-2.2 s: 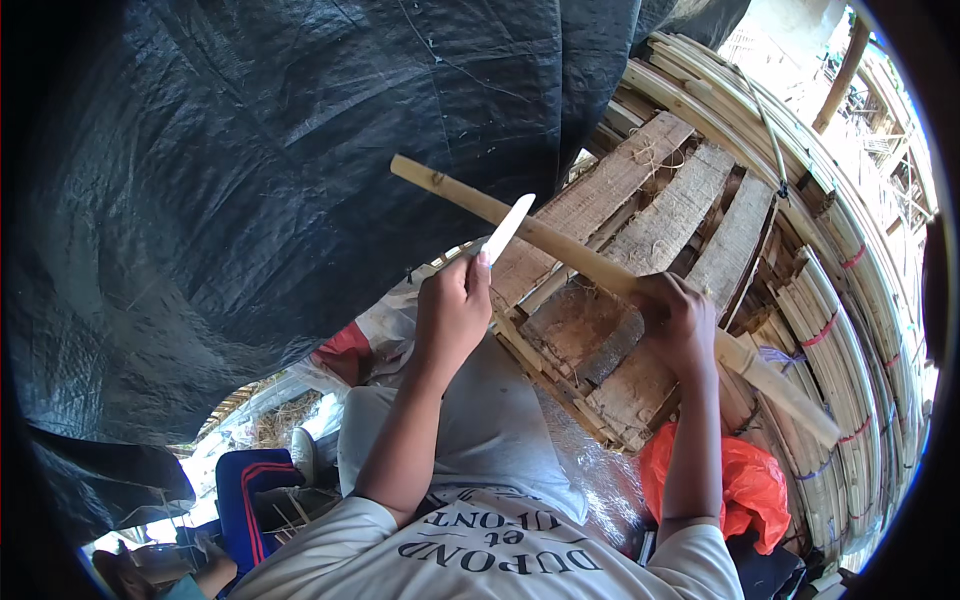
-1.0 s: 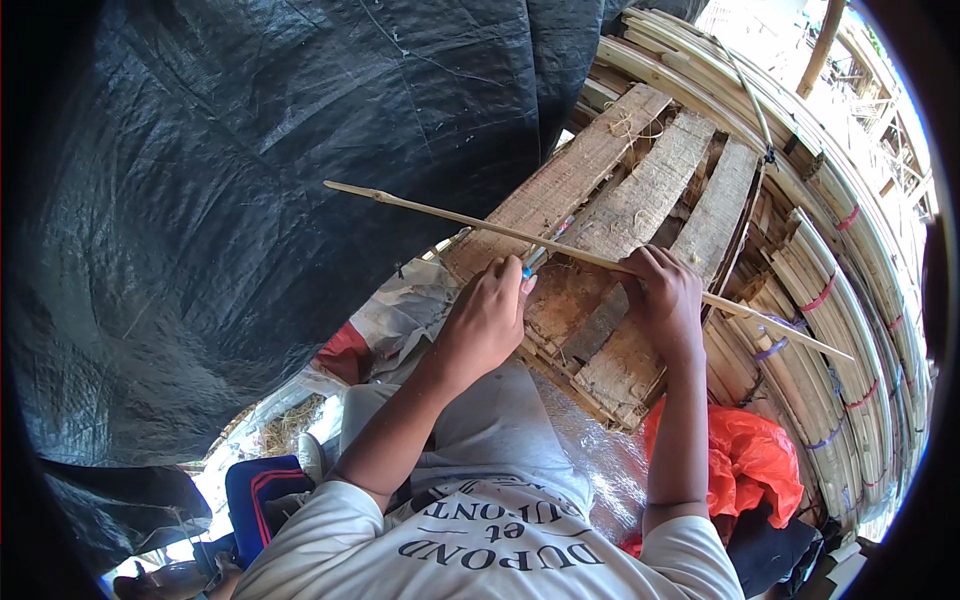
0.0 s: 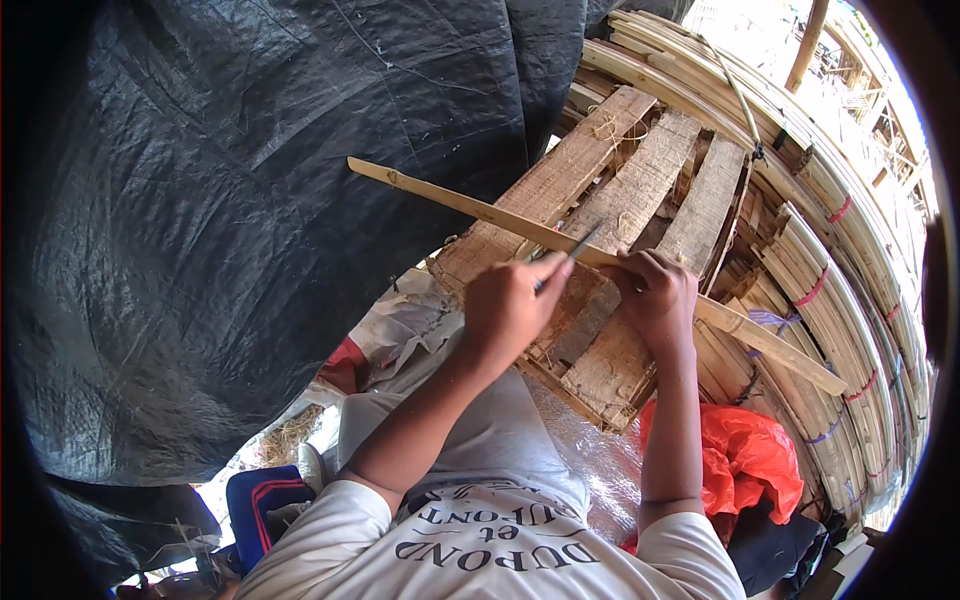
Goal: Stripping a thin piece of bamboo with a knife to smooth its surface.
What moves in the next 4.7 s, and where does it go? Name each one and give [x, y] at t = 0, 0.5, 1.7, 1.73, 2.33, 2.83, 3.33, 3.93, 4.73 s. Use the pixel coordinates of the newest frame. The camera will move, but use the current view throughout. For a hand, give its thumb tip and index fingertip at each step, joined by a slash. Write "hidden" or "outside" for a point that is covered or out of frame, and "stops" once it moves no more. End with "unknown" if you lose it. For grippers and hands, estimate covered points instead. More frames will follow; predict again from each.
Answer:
small knife with blue handle: [567, 259] [563, 271] [563, 252] [541, 243] [573, 262] [566, 259] [569, 257] [477, 220] [475, 221]
left hand: [564, 268]/[557, 259] [563, 280]/[553, 266] [562, 268]/[553, 265] [554, 263]/[546, 260] [562, 265]/[552, 262] [546, 261]/[537, 256] [552, 258]/[548, 255] [501, 238]/[491, 232] [476, 224]/[466, 222]
right hand: [610, 268]/[619, 257] [603, 270]/[619, 268] [607, 264]/[620, 263] [606, 265]/[620, 264] [608, 269]/[624, 267] [608, 270]/[624, 266] [608, 269]/[623, 265] [609, 269]/[625, 266] [622, 272]/[638, 278]

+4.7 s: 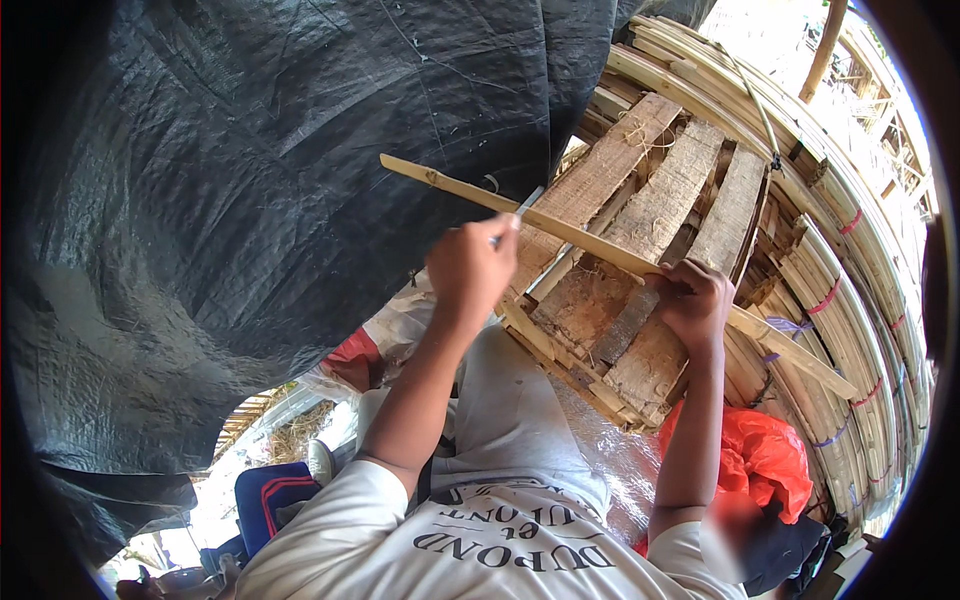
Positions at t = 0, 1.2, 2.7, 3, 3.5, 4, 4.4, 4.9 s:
long thin bamboo strip: [624, 261] [626, 262] [617, 252] [616, 248] [616, 242] [610, 242] [596, 244] [621, 252]
small knife with blue handle: [514, 219] [462, 211] [438, 228] [465, 232] [469, 233] [469, 233] [522, 239] [517, 236]
left hand: [516, 222]/[504, 220] [461, 210]/[458, 208] [434, 231]/[430, 230] [445, 238]/[441, 234] [467, 247]/[463, 236] [466, 240]/[462, 231] [517, 247]/[511, 240] [528, 248]/[520, 242]
right hand: [655, 275]/[670, 281] [652, 273]/[672, 272] [549, 244]/[568, 241] [557, 249]/[574, 243] [586, 249]/[585, 234] [594, 246]/[580, 228] [580, 248]/[566, 237] [575, 249]/[564, 240]

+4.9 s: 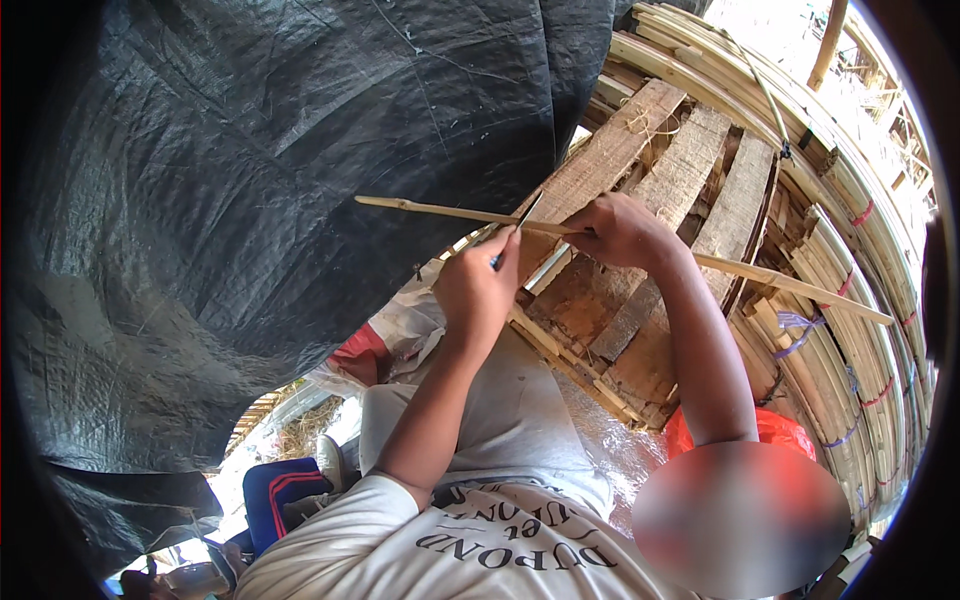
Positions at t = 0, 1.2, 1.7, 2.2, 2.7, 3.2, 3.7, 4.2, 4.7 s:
long thin bamboo strip: [626, 243] [626, 244] [616, 240] [619, 240] [638, 250] [635, 251] [638, 252] [600, 227] [593, 218]
small knife with blue handle: [516, 228] [543, 231] [529, 253] [533, 226] [527, 210] [526, 214] [523, 220] [504, 199] [531, 211]
left hand: [528, 240]/[520, 235] [538, 239]/[530, 232] [532, 248]/[519, 273] [528, 231]/[509, 257] [535, 215]/[509, 240] [538, 205]/[508, 239] [530, 206]/[504, 245] [512, 202]/[493, 199] [518, 229]/[512, 226]
right hand: [577, 241]/[566, 232] [578, 237]/[566, 231] [578, 239]/[569, 231] [576, 237]/[568, 230] [581, 234]/[581, 230] [581, 235]/[579, 230] [582, 237]/[581, 234] [609, 237]/[607, 230] [530, 241]/[560, 230]

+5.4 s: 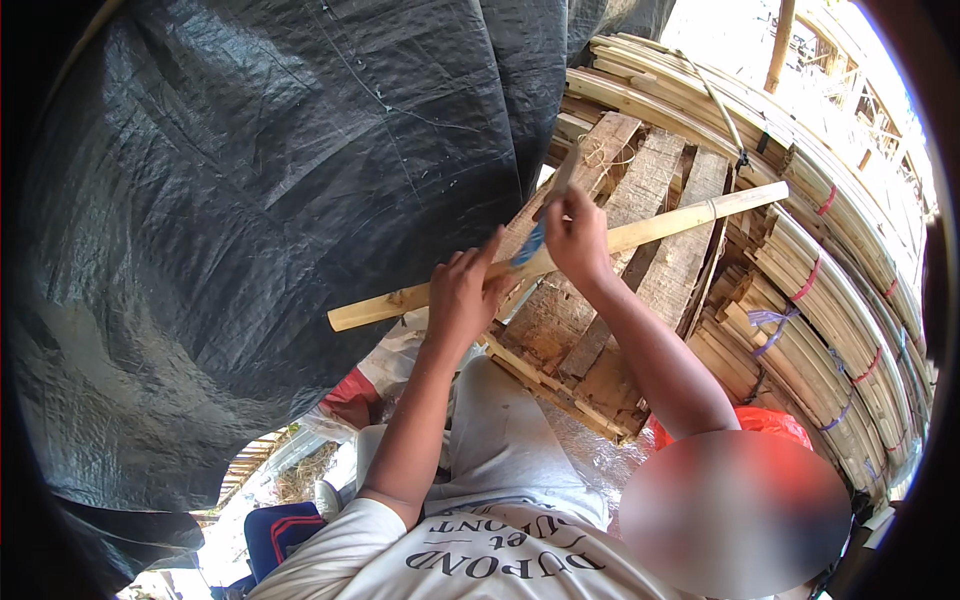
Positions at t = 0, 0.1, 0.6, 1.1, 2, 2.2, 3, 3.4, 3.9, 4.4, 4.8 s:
long thin bamboo strip: [558, 255] [554, 257] [560, 255] [556, 263] [544, 276] [544, 276] [548, 269] stops
small knife with blue handle: [547, 210] [577, 189] [624, 179] [600, 260] [566, 265] [570, 266] [587, 246] [616, 231] [629, 238] [630, 232] [656, 209]
left hand: [501, 278]/[501, 246] [493, 281]/[498, 253] [503, 289]/[496, 277] [510, 297]/[504, 289] [521, 296]/[515, 299] [521, 294]/[516, 297] [520, 291]/[521, 287] stops
right hand: [543, 201]/[543, 206] [568, 181]/[566, 187] [631, 186]/[634, 181] [601, 263]/[608, 256] [580, 267]/[599, 270] [583, 264]/[604, 265] [600, 253]/[610, 247] [625, 240]/[632, 232] [637, 237]/[648, 235] [638, 235]/[644, 235] [652, 225]/[652, 219]

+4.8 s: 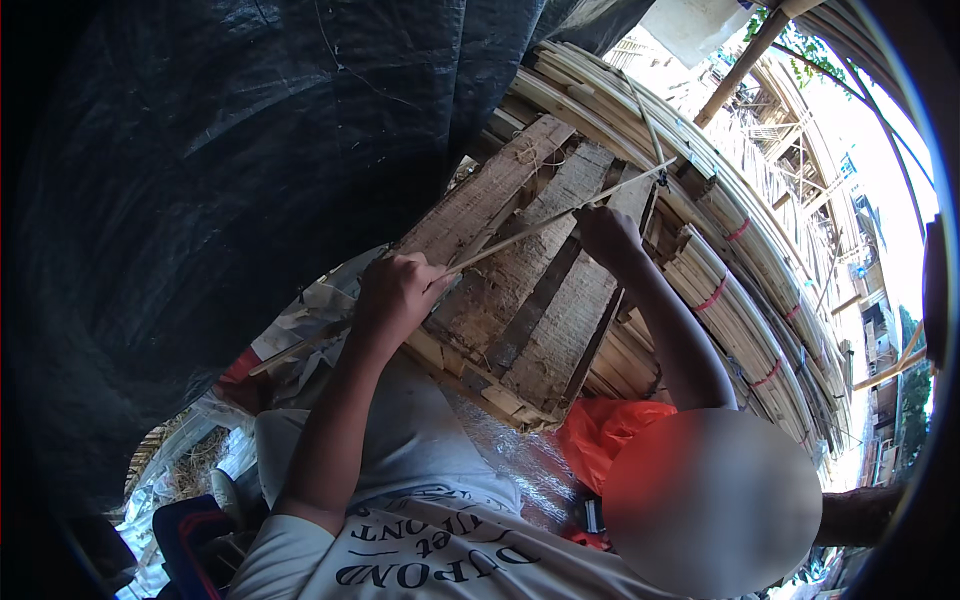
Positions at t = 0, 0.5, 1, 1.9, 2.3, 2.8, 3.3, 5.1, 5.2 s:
small knife with blue handle: [578, 214] [525, 231] [505, 246] [529, 234] [566, 211] [596, 201] [597, 205] [525, 225] [526, 225]
left hand: [445, 279]/[440, 273] [448, 281]/[439, 279] [450, 285]/[437, 288] [456, 281]/[446, 283] [460, 281]/[448, 283] [458, 281]/[447, 281] [456, 281]/[445, 281] [373, 385]/[360, 358] [372, 385]/[360, 359]
right hand: [572, 228]/[571, 223] [532, 242]/[536, 234] [520, 253]/[529, 244] [538, 250]/[538, 237] [566, 233]/[569, 226] [580, 222]/[589, 223] [599, 221]/[600, 220] [516, 229]/[529, 249] [516, 227]/[529, 248]

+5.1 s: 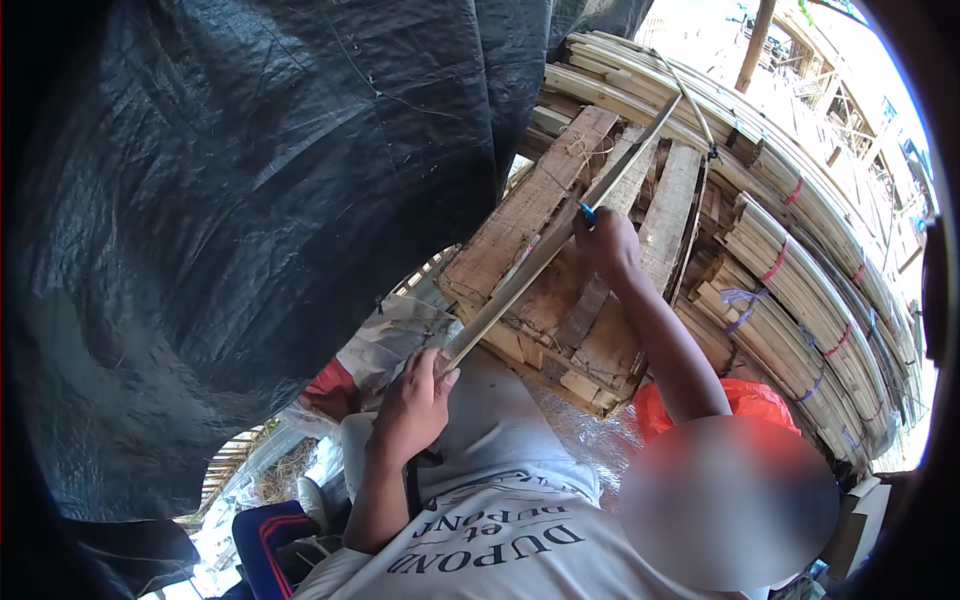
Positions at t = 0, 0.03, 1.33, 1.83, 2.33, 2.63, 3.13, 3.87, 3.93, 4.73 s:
long thin bamboo strip: [552, 244] [552, 244] [675, 163] [657, 226] [628, 312] [595, 321] [535, 294] [547, 306] stops
small knife with blue handle: [585, 211] [586, 212] [718, 316] [751, 408] [731, 438] [755, 409] [692, 294] [681, 266] [682, 266] [706, 261]
left hand: [451, 372]/[439, 349] [451, 372]/[438, 350] [516, 373]/[506, 327] [534, 373]/[525, 313] [574, 260]/[600, 232] [558, 298]/[548, 292] [498, 305]/[483, 298] [513, 319]/[513, 307] stops
right hand: [576, 216]/[592, 235] [576, 215]/[592, 234] [714, 329]/[717, 333] [746, 411]/[754, 418] [728, 446]/[734, 445] [761, 416]/[763, 404] [704, 313]/[704, 310] [696, 270]/[700, 286] [686, 271]/[692, 285] [709, 260]/[711, 270]

